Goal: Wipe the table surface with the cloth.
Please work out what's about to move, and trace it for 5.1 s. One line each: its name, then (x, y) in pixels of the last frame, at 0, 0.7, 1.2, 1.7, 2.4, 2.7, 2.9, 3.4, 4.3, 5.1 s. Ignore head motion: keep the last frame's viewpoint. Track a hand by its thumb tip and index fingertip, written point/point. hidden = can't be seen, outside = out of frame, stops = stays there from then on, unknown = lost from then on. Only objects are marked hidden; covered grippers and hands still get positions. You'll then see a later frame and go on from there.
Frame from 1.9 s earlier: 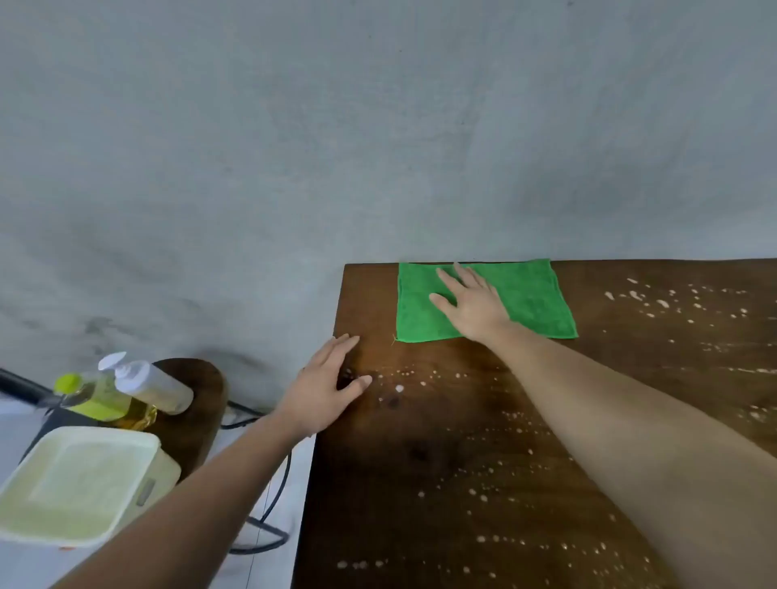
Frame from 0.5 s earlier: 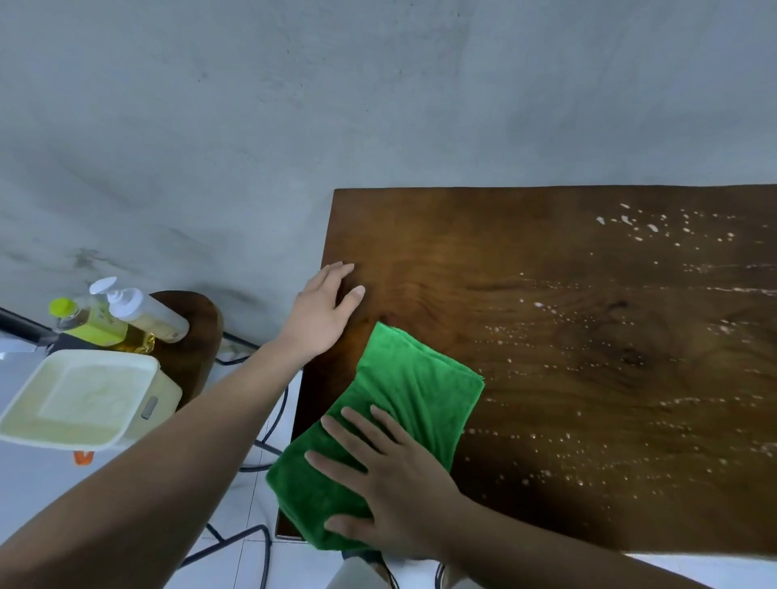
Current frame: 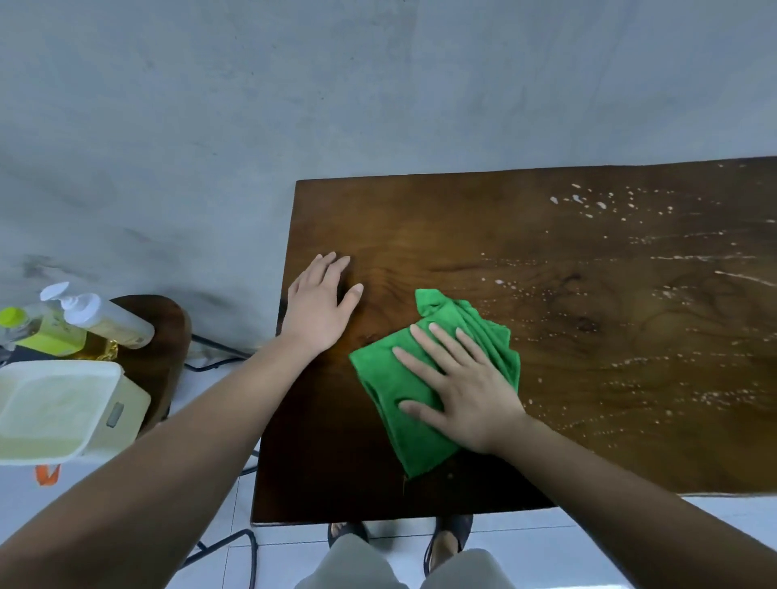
green cloth: (435, 374) (463, 371) (451, 430) (657, 422) (652, 396) (547, 391) (573, 401) (714, 333) (627, 320) (512, 297)
left hand: (358, 282)/(345, 257) (364, 289)/(349, 262) (372, 297)/(353, 266) (451, 328)/(427, 292) (454, 332)/(426, 298) (449, 324)/(429, 298) (452, 324)/(431, 299) (451, 326)/(429, 295) (456, 326)/(428, 295) (454, 324)/(420, 293)
right hand: (405, 399)/(401, 344) (414, 349)/(455, 312) (397, 465)/(402, 401) (609, 417)/(612, 363) (569, 357)/(594, 315) (475, 400)/(475, 343) (533, 413)/(515, 357) (680, 299)/(713, 276) (594, 313)/(580, 271) (455, 301)/(461, 259)

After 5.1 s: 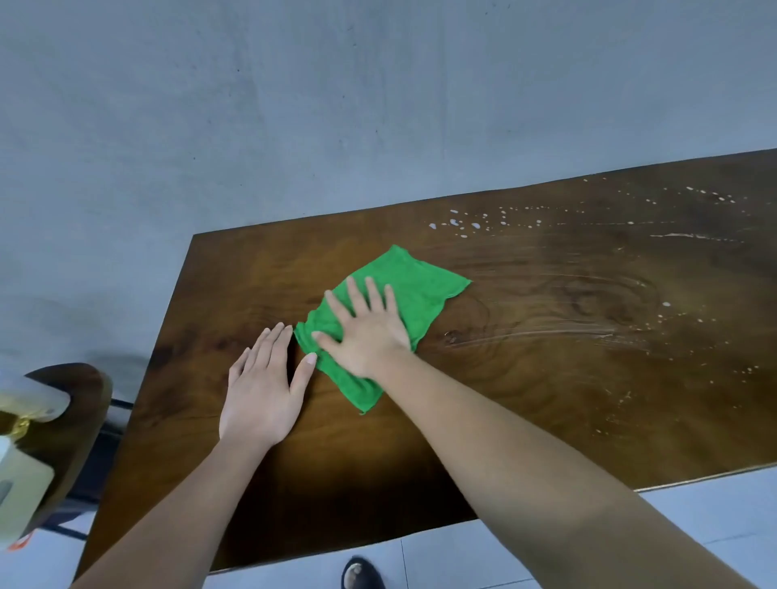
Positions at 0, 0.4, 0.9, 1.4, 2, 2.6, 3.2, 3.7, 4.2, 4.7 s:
green cloth: (380, 319) (432, 284) (482, 323) (389, 437) (564, 423) (635, 334) (622, 282) (441, 354) (518, 267) (599, 223)
left hand: (309, 351)/(289, 325) (312, 351)/(288, 322) (312, 352)/(288, 323) (306, 353)/(290, 328) (338, 363)/(326, 329) (424, 353)/(390, 319) (412, 347)/(368, 325) stops
right hand: (314, 328)/(331, 288) (395, 275)/(402, 243) (428, 309)/(451, 276) (338, 447)/(344, 393) (534, 396)/(542, 352) (604, 311)/(600, 278) (576, 275)/(567, 246) (402, 363)/(381, 332) (492, 257)/(475, 234) (555, 210)/(569, 194)

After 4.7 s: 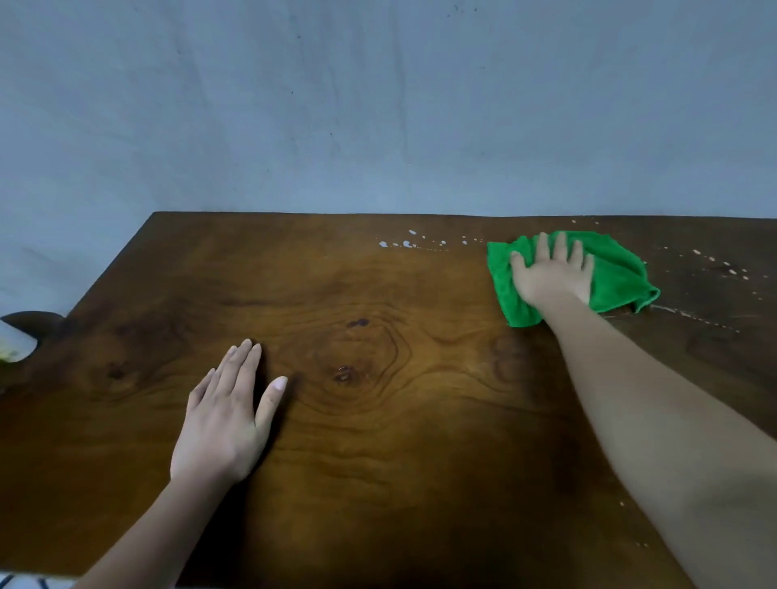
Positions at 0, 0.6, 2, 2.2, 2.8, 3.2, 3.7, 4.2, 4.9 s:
green cloth: (567, 274) (356, 269) (390, 317) (389, 323) (354, 297) (457, 297) (360, 467) (667, 509) (472, 496)
left hand: (277, 376)/(255, 340) (278, 375)/(257, 340) (273, 374)/(256, 340) (275, 374)/(257, 339) (273, 375)/(255, 340) (274, 375)/(255, 340) (272, 377)/(261, 344) (324, 405)/(318, 360) (386, 426)/(381, 379)
right hand: (515, 251)/(543, 235) (322, 263)/(328, 236) (296, 285)/(315, 249) (356, 270)/(406, 255) (301, 255)/(312, 234) (419, 257)/(433, 238) (287, 454)/(301, 394) (597, 433)/(601, 386) (399, 461)/(399, 405)

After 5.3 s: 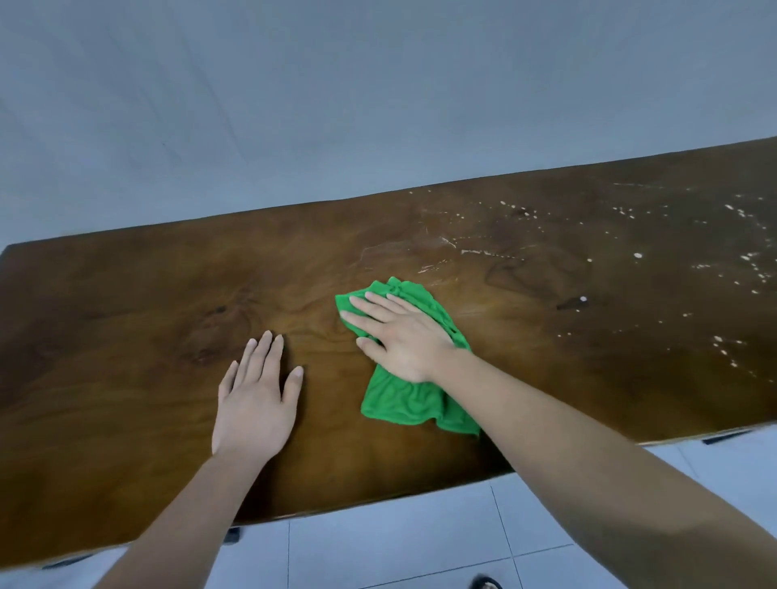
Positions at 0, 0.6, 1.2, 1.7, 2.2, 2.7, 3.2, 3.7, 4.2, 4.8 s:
green cloth: (410, 356) (564, 268) (376, 336) (540, 232) (439, 252) (388, 297) (401, 235) (519, 225) (429, 332) (414, 408)
left hand: (294, 362)/(276, 331) (311, 353)/(282, 327) (309, 354)/(282, 327) (310, 354)/(283, 327) (309, 354)/(283, 326) (309, 353)/(283, 326) (309, 353)/(284, 325) (310, 351)/(284, 324) (308, 352)/(282, 326) (315, 362)/(299, 335)
right hand: (358, 337)/(346, 310) (519, 233)/(534, 216) (322, 344)/(303, 317) (511, 207)/(516, 192) (366, 246)/(368, 227) (346, 306)/(352, 269) (366, 225)/(367, 204) (486, 207)/(502, 193) (377, 328)/(384, 289) (376, 416)/(364, 373)

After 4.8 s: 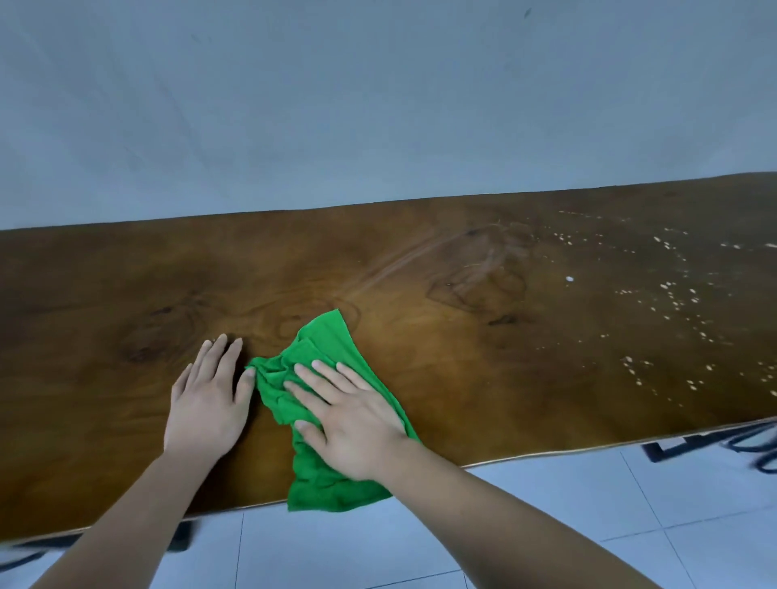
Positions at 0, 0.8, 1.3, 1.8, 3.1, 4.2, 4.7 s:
green cloth: (340, 413) (630, 350) (516, 361) (402, 323) (518, 366) (580, 387) (506, 368)
left hand: (248, 365)/(237, 338) (416, 355)/(380, 331) (412, 352)/(381, 330) (400, 355)/(367, 330) (413, 353)/(371, 330) (420, 353)/(380, 329) (417, 355)/(383, 332)
right hand: (301, 419)/(295, 377) (602, 326)/(591, 296) (471, 356)/(450, 323) (376, 317)/(355, 295) (476, 366)/(463, 328) (534, 383)/(518, 347) (478, 355)/(454, 325)

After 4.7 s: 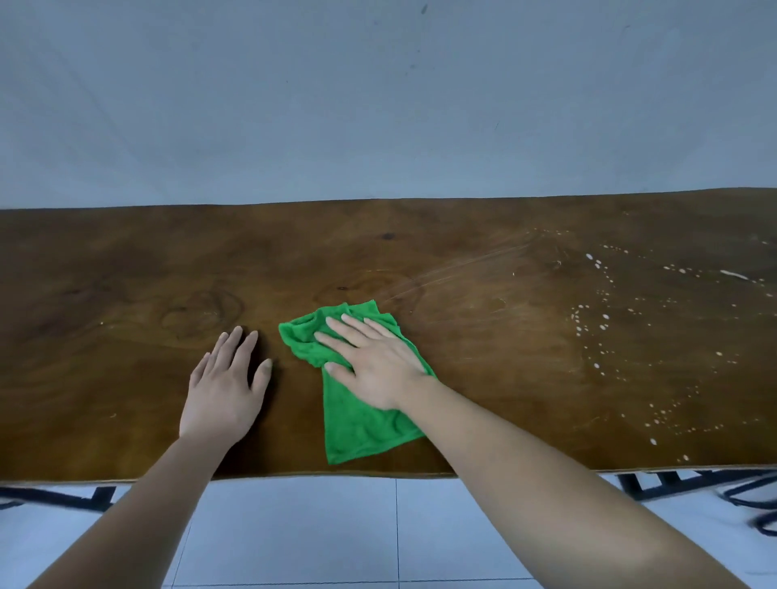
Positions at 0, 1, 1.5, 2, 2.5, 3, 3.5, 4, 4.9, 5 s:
green cloth: (364, 379) (673, 294) (547, 399) (697, 400) (646, 399) (511, 384) (715, 297) (545, 299) (620, 245) (644, 250)
left hand: (267, 356)/(251, 330) (436, 344)/(403, 315) (435, 344)/(404, 316) (434, 344)/(407, 317) (432, 342)/(408, 317) (429, 342)/(406, 318) (435, 343)/(404, 317) stops
right hand: (327, 362)/(321, 330) (642, 270)/(648, 251) (503, 399)/(491, 357) (667, 375)/(646, 340) (592, 380)/(580, 341) (481, 367)/(457, 339) (695, 268)/(696, 252) (504, 280)/(500, 258) (602, 222)/(601, 207) (627, 228)/(632, 214)

